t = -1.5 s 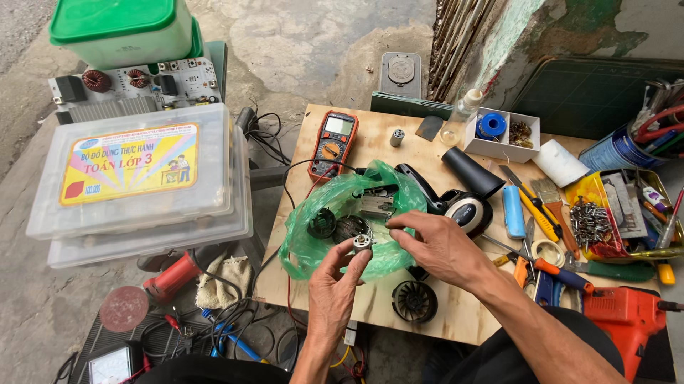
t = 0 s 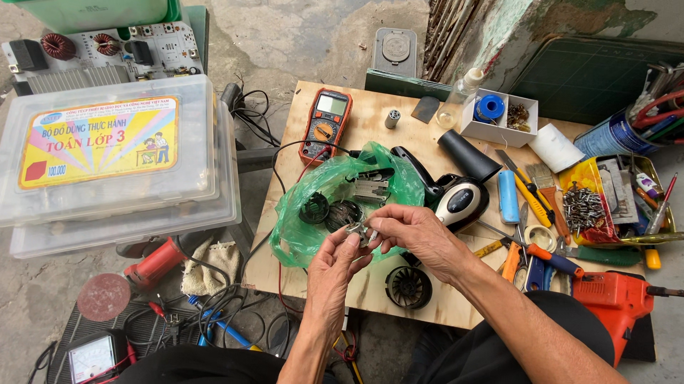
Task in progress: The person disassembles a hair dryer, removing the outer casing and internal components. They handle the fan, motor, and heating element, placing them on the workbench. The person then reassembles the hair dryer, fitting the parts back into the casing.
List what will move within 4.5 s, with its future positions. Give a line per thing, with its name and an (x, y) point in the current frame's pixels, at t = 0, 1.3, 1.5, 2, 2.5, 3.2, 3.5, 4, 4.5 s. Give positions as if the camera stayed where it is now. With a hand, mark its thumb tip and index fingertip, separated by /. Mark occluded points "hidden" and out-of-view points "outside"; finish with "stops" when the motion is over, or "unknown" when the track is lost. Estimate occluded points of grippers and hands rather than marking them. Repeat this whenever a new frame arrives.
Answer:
small silver DC motor: (358, 234) (343, 242) (336, 240) (348, 248) (365, 259) (374, 259) (376, 259) (380, 262) (379, 268)
left hand: (354, 237)/(357, 227) (335, 244)/(339, 237) (338, 247)/(330, 236) (358, 259)/(347, 241) (376, 271)/(367, 248) (379, 272)/(369, 249) (371, 268)/(371, 245) (377, 276)/(373, 245) (382, 284)/(374, 250)
right hand: (373, 223)/(366, 229) (382, 208)/(380, 202) (370, 210)/(363, 213) (364, 229)/(359, 233) (384, 253)/(382, 256) (390, 252)/(401, 271) (394, 261)/(395, 267) (398, 260)/(397, 281) (391, 268)/(386, 276)

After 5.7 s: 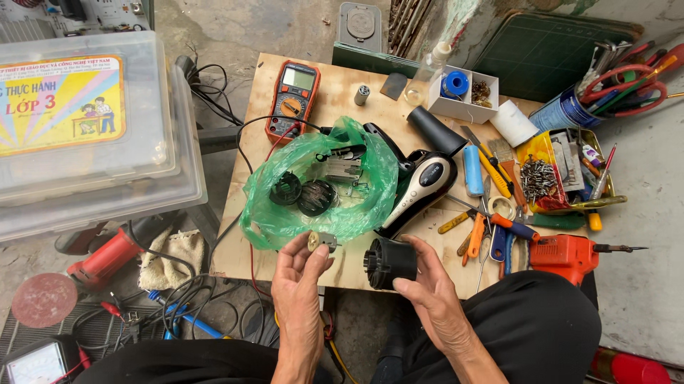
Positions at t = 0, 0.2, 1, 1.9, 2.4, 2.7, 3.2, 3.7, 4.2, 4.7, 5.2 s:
small silver DC motor: (323, 242) (324, 253) (330, 264) (338, 268) (340, 268) (339, 268) (338, 269) (341, 271) (342, 268) stops
round black fan housing with vanes: (391, 263) (399, 262) (415, 261) (410, 269) (397, 268) (391, 264) (392, 257) (388, 258) stops
left hand: (321, 249)/(307, 232) (320, 260)/(311, 241) (324, 271)/(319, 250) (334, 274)/(329, 252) (335, 274)/(330, 253) (334, 274)/(329, 254) (335, 275)/(331, 255) (336, 274)/(332, 255) (339, 277)/(334, 253) (345, 279)/(335, 253) (338, 274)/(333, 253)
right hand: (398, 278)/(401, 238) (421, 274)/(401, 236) (449, 260)/(403, 248) (438, 258)/(395, 240) (428, 267)/(393, 238) (418, 272)/(395, 235) (408, 273)/(399, 233) (397, 275)/(400, 239) (399, 276)/(398, 240) (407, 270)/(387, 239) (412, 263)/(386, 248)

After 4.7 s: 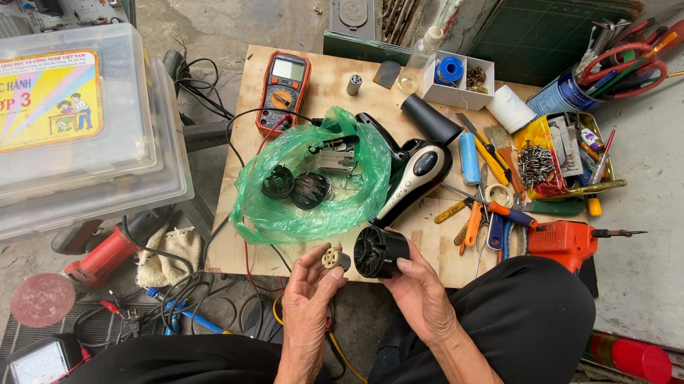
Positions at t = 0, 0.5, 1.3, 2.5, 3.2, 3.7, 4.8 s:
small silver DC motor: (336, 259) (337, 258) (328, 259) (340, 262) (348, 264) (343, 262) (342, 261)
round black fan housing with vanes: (381, 253) (382, 254) (380, 256) (404, 265) (388, 262) stops
left hand: (338, 271)/(329, 246) (331, 266)/(327, 246) (314, 264)/(330, 251) (332, 269)/(333, 248) (346, 277)/(335, 247) (326, 267)/(343, 260) (326, 269)/(332, 265)
right hand: (400, 260)/(381, 230) (406, 253)/(380, 239) (406, 252)/(381, 241) (430, 248)/(387, 244) (414, 246)/(407, 241) (414, 243)/(397, 245) (412, 246)/(389, 248)

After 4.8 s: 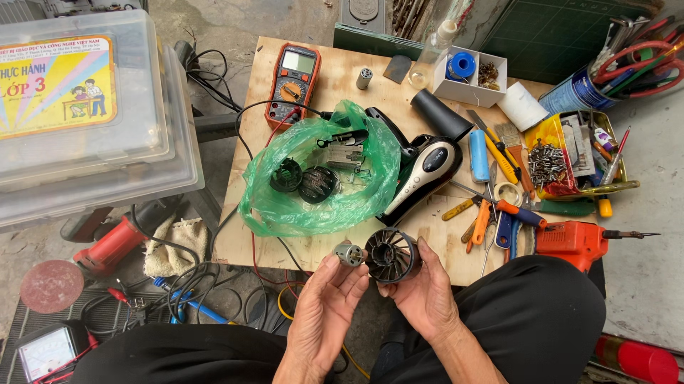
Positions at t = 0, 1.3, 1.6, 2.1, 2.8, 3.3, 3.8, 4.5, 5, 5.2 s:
small silver DC motor: (349, 254) (363, 259) (366, 261) (371, 265) (372, 266) (372, 266) (373, 259) (363, 256) stops
round black fan housing with vanes: (392, 256) (384, 261) (383, 262) (382, 266) (382, 265) (382, 264) (382, 259) (375, 247) (356, 256) (359, 258)
left hand: (333, 261)/(339, 257) (369, 274)/(357, 249) (371, 277)/(361, 251) (375, 282)/(367, 254) (376, 282)/(365, 249) (372, 282)/(366, 261) (370, 278)/(368, 263) (346, 261)/(351, 253) (325, 251)/(356, 244) (329, 254)/(357, 248)
right hand: (420, 241)/(396, 242) (407, 244)/(383, 248) (406, 245)/(381, 249) (404, 246)/(377, 252) (406, 247)/(379, 250) (408, 248)/(381, 244) (410, 247)/(385, 241) (372, 259)/(389, 227) (338, 285)/(375, 229) (340, 283)/(377, 229)

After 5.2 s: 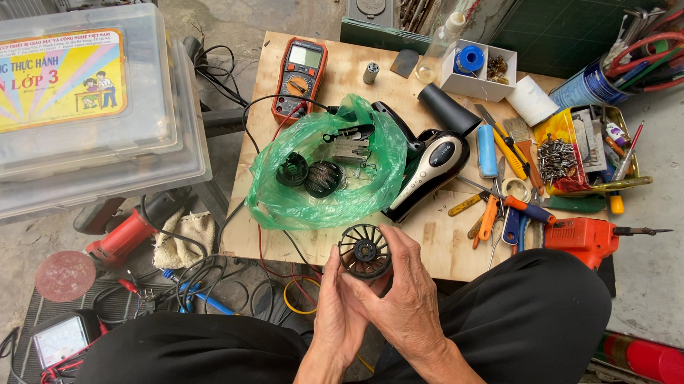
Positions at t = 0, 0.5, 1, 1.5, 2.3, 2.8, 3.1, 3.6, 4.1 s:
small silver DC motor: (366, 251) (368, 254) (369, 256) (370, 256) (371, 256) (372, 256) (354, 243) (377, 252) (374, 246)
left hand: (336, 249)/(364, 244) (340, 252)/(360, 248) (342, 254)/(364, 248) (343, 254)/(366, 247) (345, 254)/(367, 246) (345, 253)/(370, 247) (366, 263)/(352, 243) (394, 278)/(364, 247) (392, 274)/(363, 246)
right hand: (347, 278)/(385, 224) (353, 283)/(385, 229) (355, 284)/(387, 232) (355, 280)/(385, 232) (357, 281)/(388, 233) (360, 283)/(391, 232) (377, 282)/(392, 233) (401, 254)/(384, 234) (397, 252)/(383, 246)

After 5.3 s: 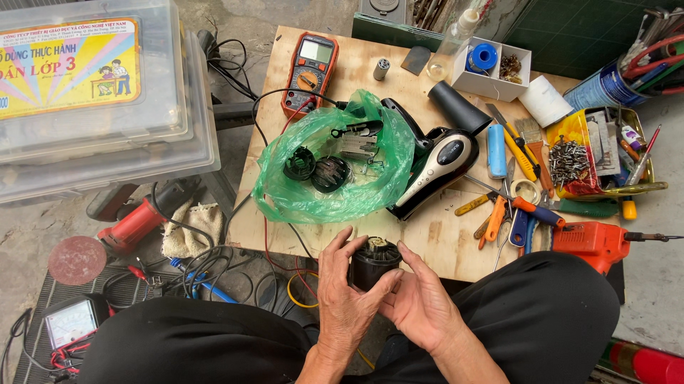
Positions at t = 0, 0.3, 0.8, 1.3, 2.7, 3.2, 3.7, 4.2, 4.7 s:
small silver DC motor: (377, 244) (378, 246) (380, 249) (383, 249) (385, 256) (385, 257) (387, 238) (338, 204) (343, 212)
round black fan housing with vanes: (376, 265) (377, 266) (379, 269) (381, 266) (385, 259) (386, 259) (387, 239) (340, 207) (346, 214)
left hand: (395, 273)/(365, 238) (396, 275)/(366, 239) (397, 277)/(370, 242) (397, 278)/(369, 243) (401, 283)/(366, 241) (406, 287)/(364, 229) (414, 258)/(371, 215) (366, 215)/(322, 192) (373, 218)/(325, 195)
right hand: (400, 246)/(396, 272) (401, 246)/(388, 276) (401, 244)/(391, 286) (404, 244)/(375, 256) (411, 255)/(393, 237) (411, 258)/(393, 233) (532, 216)/(510, 214) (609, 140)/(618, 126) (508, 193)/(531, 202)

